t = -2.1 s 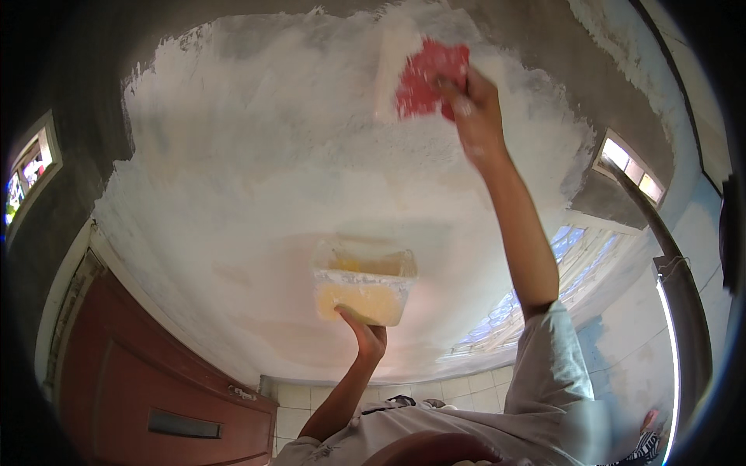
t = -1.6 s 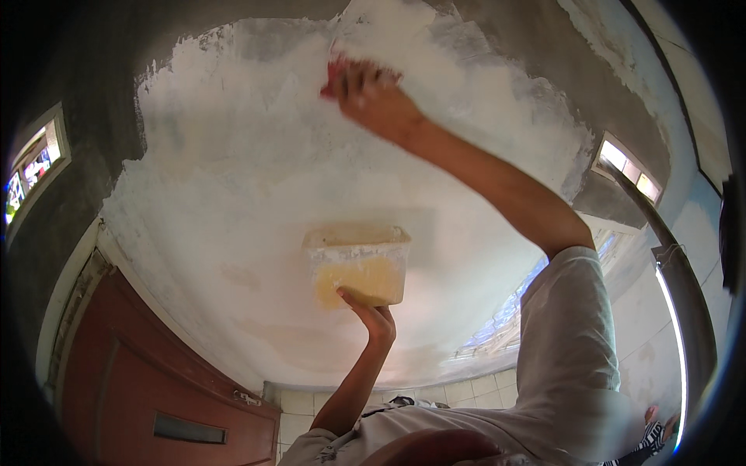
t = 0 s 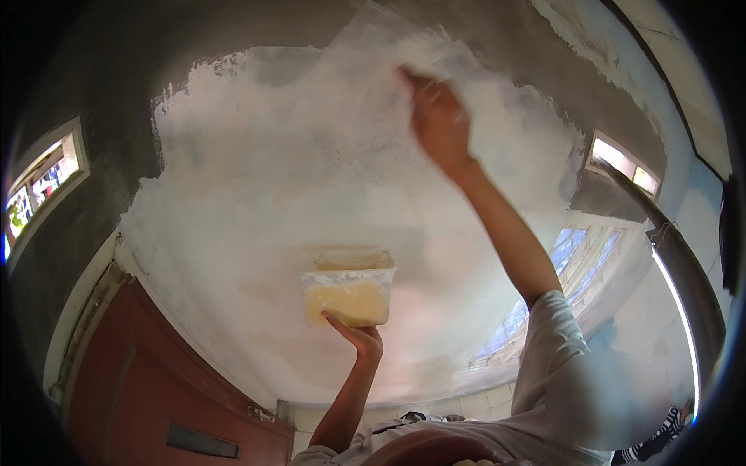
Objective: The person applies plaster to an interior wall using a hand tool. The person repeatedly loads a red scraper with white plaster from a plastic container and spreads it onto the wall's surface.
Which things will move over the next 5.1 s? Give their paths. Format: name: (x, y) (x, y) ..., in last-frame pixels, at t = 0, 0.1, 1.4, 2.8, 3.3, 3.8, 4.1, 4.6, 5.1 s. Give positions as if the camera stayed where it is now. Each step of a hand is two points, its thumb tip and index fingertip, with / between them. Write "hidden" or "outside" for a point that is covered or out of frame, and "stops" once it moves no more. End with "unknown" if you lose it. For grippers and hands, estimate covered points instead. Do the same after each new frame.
red plastic scraper: (410, 76) (447, 42) (371, 20) (356, 107) (491, 60) (396, 133) (364, 100) (460, 55) (405, 107)
clear plastic plaster container: (349, 288) (348, 288) (299, 311) (323, 323) (350, 314) (363, 306) (355, 308) (335, 312) (327, 331)
left hand: (323, 317)/(331, 295) (325, 316)/(332, 294) (282, 342)/(287, 317) (301, 347)/(308, 325) (325, 333)/(335, 312) (335, 324)/(347, 304) (329, 327)/(340, 309) (310, 334)/(320, 311) (301, 355)/(309, 333)
right hand: (422, 105)/(407, 75) (439, 72)/(429, 44) (368, 30)/(358, 10) (378, 131)/(368, 113) (494, 82)/(493, 58) (419, 150)/(398, 133) (373, 119)/(354, 98) (461, 75)/(456, 49) (425, 131)/(397, 105)

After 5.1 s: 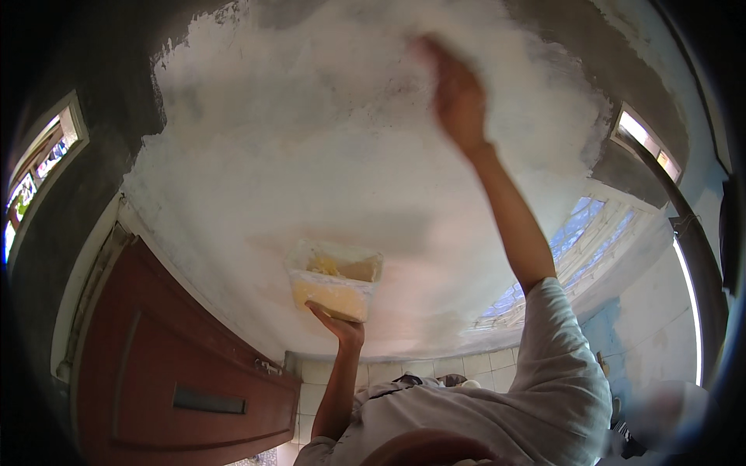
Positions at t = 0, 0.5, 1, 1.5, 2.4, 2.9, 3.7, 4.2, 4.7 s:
red plastic scraper: (424, 49) (376, 227) (384, 309) (355, 319) (381, 317) (368, 339) (368, 325) (365, 345) (391, 320)
clear plastic plaster container: (336, 282) (347, 304) (346, 341) (354, 344) (363, 345) (358, 356) (353, 353) (351, 368) (365, 358)
left hand: (308, 307)/(317, 284) (306, 318)/(320, 300) (305, 343)/(322, 323) (312, 352)/(331, 328) (336, 352)/(336, 329) (322, 359)/(338, 343) (321, 359)/(336, 339) (329, 364)/(338, 351) (322, 356)/(340, 337)
right hand: (445, 75)/(415, 46) (383, 240)/(375, 227) (393, 302)/(392, 299) (372, 327)/(362, 311) (395, 319)/(395, 313) (389, 348)/(375, 330) (382, 336)/(376, 318) (381, 352)/(370, 330) (400, 315)/(405, 314)

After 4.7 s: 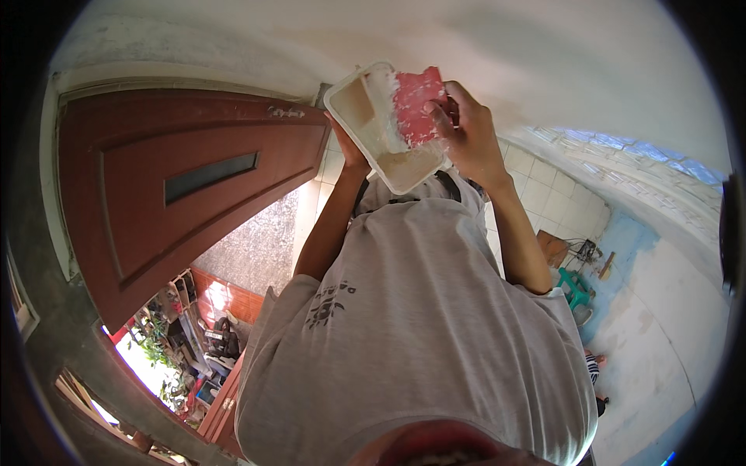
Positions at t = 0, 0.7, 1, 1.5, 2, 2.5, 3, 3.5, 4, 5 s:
red plastic scraper: (413, 107) (403, 105) (394, 104) (391, 95) (408, 103) (414, 122) (417, 105) (439, 88) outside hidden
clear plastic plaster container: (382, 128) (393, 112) (381, 110) (383, 114) (393, 112) (416, 112) (407, 105) (403, 92) (393, 42) outside
left hand: (327, 119)/(358, 95) (337, 105)/(370, 84) (344, 111)/(368, 88) (341, 113)/(368, 90) (345, 109)/(376, 87) (360, 98)/(399, 82) (352, 90)/(392, 75) (355, 84)/(396, 68) (329, 62)/(373, 31) (255, 36)/outside
right hand: (430, 105)/(439, 105) (425, 125)/(419, 104) (409, 128)/(405, 100) (401, 123)/(394, 102) (430, 116)/(432, 104) (431, 130)/(428, 118) (429, 115)/(433, 106) (466, 100)/(462, 97) outside unknown

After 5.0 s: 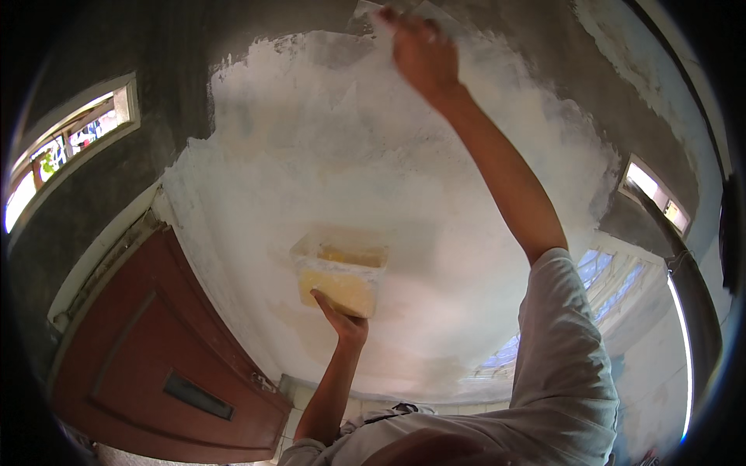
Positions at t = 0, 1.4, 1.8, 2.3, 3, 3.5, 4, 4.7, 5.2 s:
red plastic scraper: (385, 21) (375, 49) (391, 98) (364, 177) (345, 184) (324, 90) (358, 267) (363, 344) (374, 349)
clear plastic plaster container: (342, 276) (347, 284) (349, 303) (363, 301) (344, 287) (326, 284) (327, 328) (344, 368) (364, 365)
left hand: (313, 292)/(331, 273) (320, 304)/(338, 284) (319, 316)/(336, 298) (333, 311)/(350, 294) (316, 299)/(333, 284) (298, 302)/(313, 282) (286, 338)/(304, 315) (313, 372)/(326, 358) (331, 365)/(342, 350)
right hand: (398, 35)/(389, 21) (386, 68)/(383, 51) (397, 114)/(384, 90) (376, 190)/(368, 172) (344, 196)/(337, 176) (318, 101)/(326, 78) (368, 254)/(365, 255) (370, 348)/(362, 339) (378, 350)/(375, 346)

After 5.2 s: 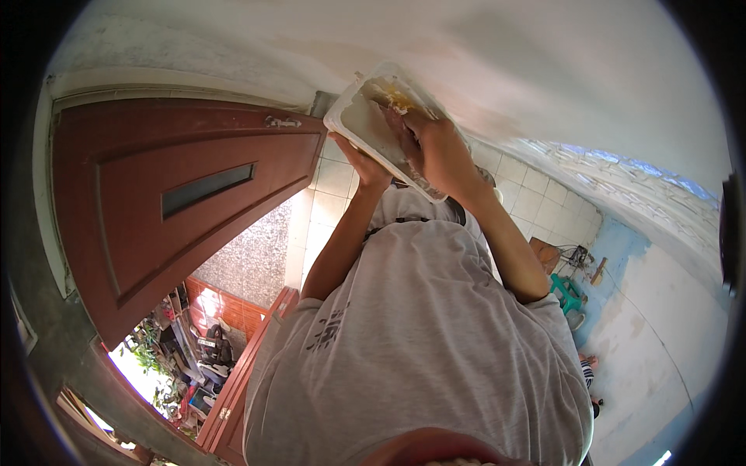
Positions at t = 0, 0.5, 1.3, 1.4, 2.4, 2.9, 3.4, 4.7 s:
red plastic scraper: (396, 123) (399, 122) (402, 140) (401, 137) (405, 128) (389, 143) (401, 148) (462, 126)
clear plastic plaster container: (387, 128) (388, 128) (401, 130) (400, 126) (391, 138) (386, 137) (393, 133) (411, 130)
left hand: (336, 132)/(358, 101) (344, 134)/(376, 104) (348, 133)/(384, 103) (348, 133)/(384, 103) (355, 137)/(391, 112) (351, 134)/(380, 111) (346, 134)/(376, 109) (353, 126)/(387, 100)
right hand: (402, 128)/(400, 118) (404, 131)/(407, 128) (408, 138)/(409, 122) (406, 136)/(408, 119) (418, 149)/(418, 126) (402, 162)/(405, 148) (416, 152)/(415, 136) (478, 134)/(481, 133)

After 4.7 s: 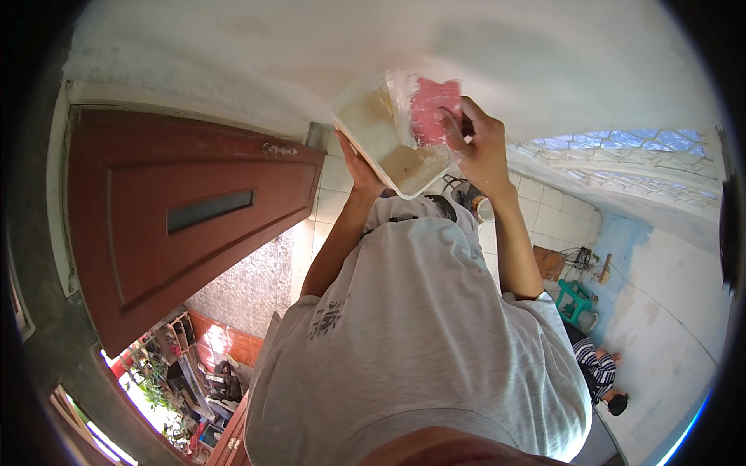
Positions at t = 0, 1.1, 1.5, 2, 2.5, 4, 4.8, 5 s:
red plastic scraper: (424, 111) (379, 137) (383, 143) (383, 145) (374, 112) (381, 125) (371, 111) (373, 103)
clear plastic plaster container: (389, 134) (370, 144) (379, 150) (381, 144) (367, 143) (382, 132) (356, 127) (355, 123)
left hand: (336, 134)/(365, 110) (329, 148)/(361, 124) (334, 150)/(360, 127) (334, 148)/(361, 129) (341, 146)/(374, 128) (344, 137)/(379, 119) (317, 139)/(349, 114) (312, 135)/(345, 109)
right hand: (438, 115)/(444, 116) (382, 137)/(391, 130) (381, 137)/(389, 132) (381, 146)/(387, 143) (379, 119)/(390, 120) (377, 129)/(384, 126) (386, 105)/(401, 107) (392, 94)/(405, 104)

